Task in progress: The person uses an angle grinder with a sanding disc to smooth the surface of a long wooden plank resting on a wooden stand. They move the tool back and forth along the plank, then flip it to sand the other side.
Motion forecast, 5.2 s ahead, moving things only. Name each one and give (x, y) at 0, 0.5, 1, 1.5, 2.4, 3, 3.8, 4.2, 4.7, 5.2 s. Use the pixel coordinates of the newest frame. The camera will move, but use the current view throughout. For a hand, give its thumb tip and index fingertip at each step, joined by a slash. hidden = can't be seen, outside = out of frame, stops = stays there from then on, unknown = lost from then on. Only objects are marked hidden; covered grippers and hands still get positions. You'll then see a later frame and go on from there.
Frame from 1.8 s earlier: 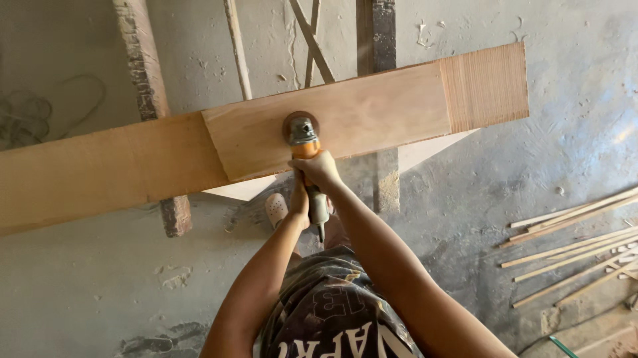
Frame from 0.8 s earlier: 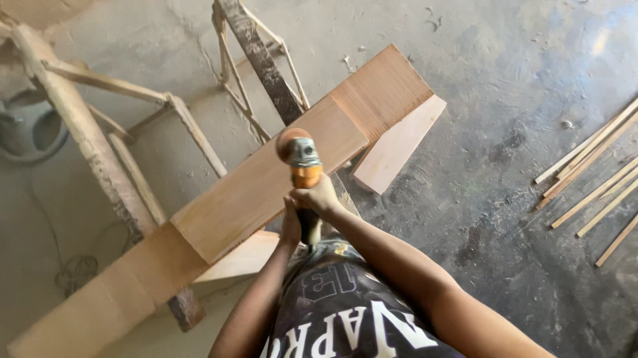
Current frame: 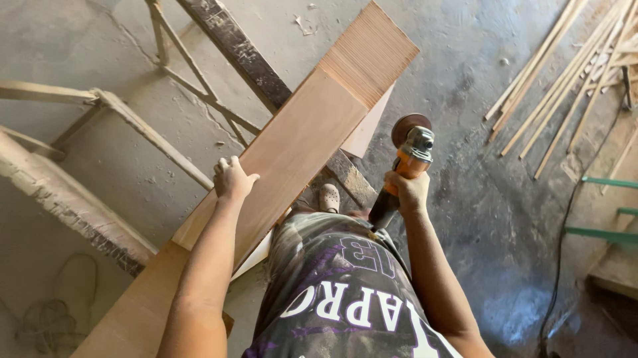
orange angle grinder: (408, 169) (414, 171) (427, 158) (441, 155) (334, 151) (272, 212) (379, 90) (370, 92) (319, 133) (259, 189)
short wooden board: (277, 171) (285, 168) (278, 160) (290, 158) (299, 156) stops
left hand: (256, 176)/(233, 161) (261, 185)/(241, 162) (264, 180)/(254, 182) (285, 193)/(286, 169) (337, 196)/(336, 194) (278, 231)/(292, 217) (374, 106)/(401, 114) (366, 108)/(395, 116) (316, 150)/(347, 147) (261, 205)/(288, 192)
right hand: (388, 175)/(396, 166) (397, 173)/(405, 165) (409, 161)/(416, 155) (425, 159)/(429, 154) (329, 166)/(329, 155) (269, 227)/(268, 208) (371, 102)/(374, 94) (364, 107)/(367, 99) (313, 149)/(314, 139) (255, 205)/(258, 192)

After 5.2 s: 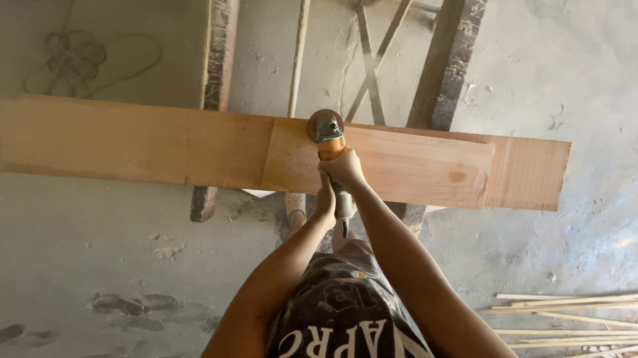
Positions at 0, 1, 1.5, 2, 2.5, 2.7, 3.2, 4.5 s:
orange angle grinder: (333, 157) (340, 163) (381, 173) (340, 173) (421, 182) (446, 183) (490, 191) (409, 192)
left hand: (320, 170)/(343, 182) (327, 176)/(352, 195) (366, 180)/(381, 200) (331, 192)/(346, 193) (402, 192)/(409, 202) (428, 192)/(432, 205) (478, 194)/(483, 221) (393, 207)/(406, 219)
right hand: (322, 167)/(330, 159) (327, 173)/(336, 165) (366, 179)/(371, 177) (343, 187)/(349, 181) (422, 189)/(427, 186) (444, 189)/(449, 187) (478, 192)/(482, 190) (414, 204)/(419, 193)

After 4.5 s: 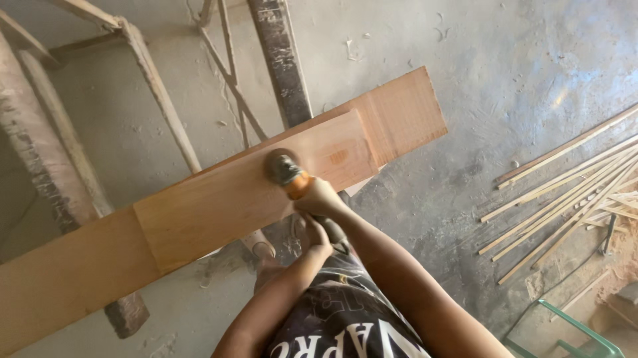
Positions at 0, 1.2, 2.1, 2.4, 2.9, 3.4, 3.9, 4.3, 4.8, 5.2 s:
orange angle grinder: (301, 191) (339, 176) (326, 173) (280, 182) (216, 205) (184, 225) (268, 197) (319, 170) (244, 189) (216, 198)
left hand: (300, 210)/(323, 211) (328, 193)/(346, 197) (317, 185)/(344, 199) (273, 196)/(304, 205) (214, 223)/(249, 219) (192, 242)/(223, 228) (268, 214)/(295, 211) (309, 184)/(334, 197) (232, 204)/(269, 211) (205, 219)/(241, 216)
right hand: (298, 207)/(302, 192) (331, 186)/(337, 174) (315, 185)/(322, 181) (268, 197)/(274, 189) (206, 224)/(213, 212) (174, 246)/(182, 230) (263, 214)/(269, 203) (307, 181)/(313, 176) (234, 203)/(244, 194) (206, 215)/(215, 205)

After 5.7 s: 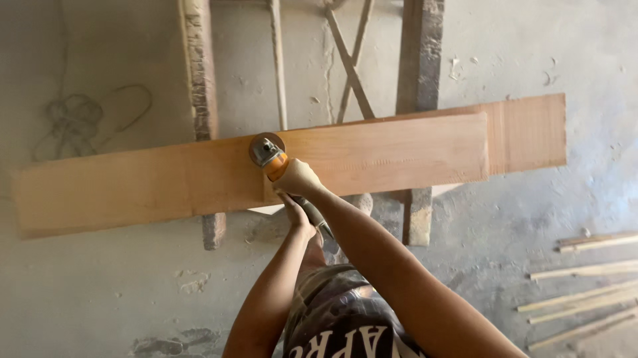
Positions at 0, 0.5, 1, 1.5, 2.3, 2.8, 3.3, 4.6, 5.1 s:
orange angle grinder: (281, 174) (389, 174) (313, 203) (456, 168) (353, 170) (292, 176) (393, 180) (337, 165) (350, 178)
left hand: (278, 193)/(297, 187) (399, 185)/(410, 208) (414, 212)/(424, 234) (446, 177)/(458, 203) (338, 184)/(363, 190) (289, 199)/(308, 196) (377, 196)/(396, 205) (323, 185)/(341, 184) (345, 197)/(364, 199)
right hand: (278, 186)/(284, 176) (395, 184)/(403, 182) (425, 232)/(433, 229) (442, 175)/(448, 172) (343, 181)/(349, 176) (288, 193)/(295, 182) (387, 192)/(394, 184) (326, 178)/(334, 169) (349, 195)/(354, 185)

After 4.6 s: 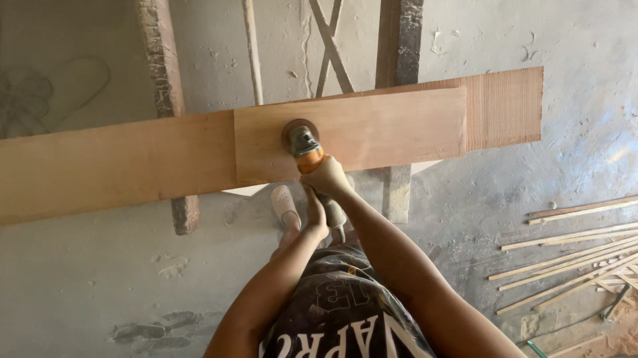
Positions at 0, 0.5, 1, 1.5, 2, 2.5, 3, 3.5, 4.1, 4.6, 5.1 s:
orange angle grinder: (314, 167) (328, 180) (396, 181) (337, 184) (391, 181) (454, 187) (386, 181) (437, 180) (376, 175) (423, 185) (460, 162)
left hand: (301, 187)/(319, 185) (324, 198)/(342, 199) (386, 196)/(400, 210) (337, 197)/(359, 205) (376, 192)/(393, 207) (447, 190)/(453, 213) (370, 193)/(384, 204) (428, 188)/(437, 205) (372, 190)/(384, 198) (414, 196)/(421, 205) (456, 169)/(461, 182)
right hand: (303, 181)/(311, 171) (327, 199)/(332, 188) (386, 189)/(390, 185) (324, 194)/(334, 189) (388, 175)/(387, 182) (454, 175)/(444, 186) (380, 176)/(383, 186) (435, 171)/(430, 179) (375, 177)/(381, 183) (423, 179)/(422, 187) (459, 153)/(453, 166)

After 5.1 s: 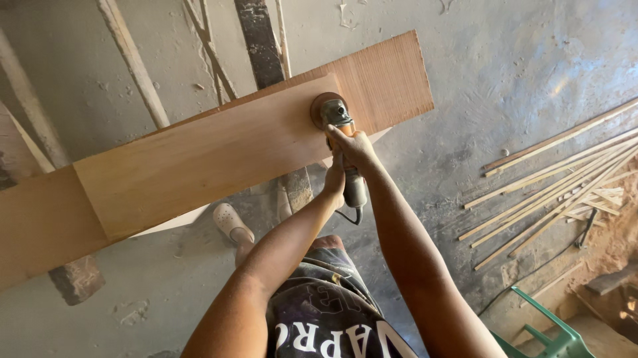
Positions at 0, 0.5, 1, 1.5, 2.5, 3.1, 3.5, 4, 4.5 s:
orange angle grinder: (343, 136) (306, 155) (343, 174) (272, 192) (171, 222) (294, 187) (306, 175) (245, 187) (188, 200)
left hand: (338, 145)/(357, 155) (306, 172)/(318, 172) (337, 185)/(356, 195) (267, 201)/(296, 204) (185, 228)/(211, 219) (291, 196)/(313, 209) (299, 182)/(320, 201) (236, 196)/(268, 209) (181, 211)/(215, 210)
right hand: (332, 129)/(337, 142) (292, 157)/(302, 167) (332, 169)/(335, 180) (247, 194)/(258, 200) (134, 247)/(166, 231) (278, 183)/(285, 192) (297, 165)/(300, 175) (228, 180)/(241, 189) (160, 203)/(183, 209)

